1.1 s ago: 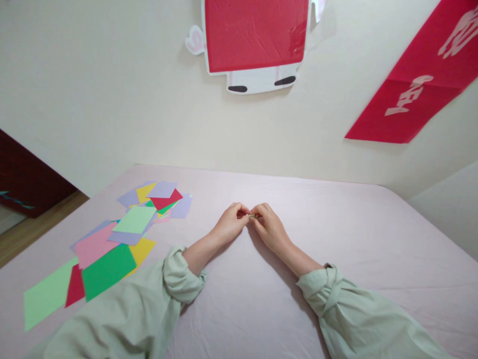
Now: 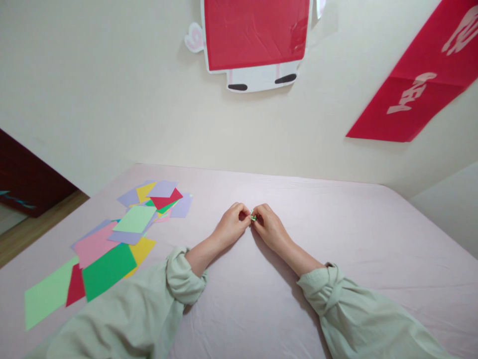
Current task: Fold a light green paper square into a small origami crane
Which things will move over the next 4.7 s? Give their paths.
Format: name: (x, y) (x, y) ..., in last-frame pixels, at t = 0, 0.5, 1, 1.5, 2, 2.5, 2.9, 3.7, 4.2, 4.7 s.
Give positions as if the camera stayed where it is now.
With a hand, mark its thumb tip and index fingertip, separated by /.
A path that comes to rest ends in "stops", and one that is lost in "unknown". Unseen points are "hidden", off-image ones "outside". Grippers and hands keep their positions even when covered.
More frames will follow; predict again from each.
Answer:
right hand: (255, 220)/(254, 221) (256, 220)/(254, 221) (255, 220)/(253, 221) (258, 220)/(254, 218) (259, 218)/(255, 213) (256, 215)/(254, 216) (255, 215)/(255, 218) (257, 213)/(256, 212) stops

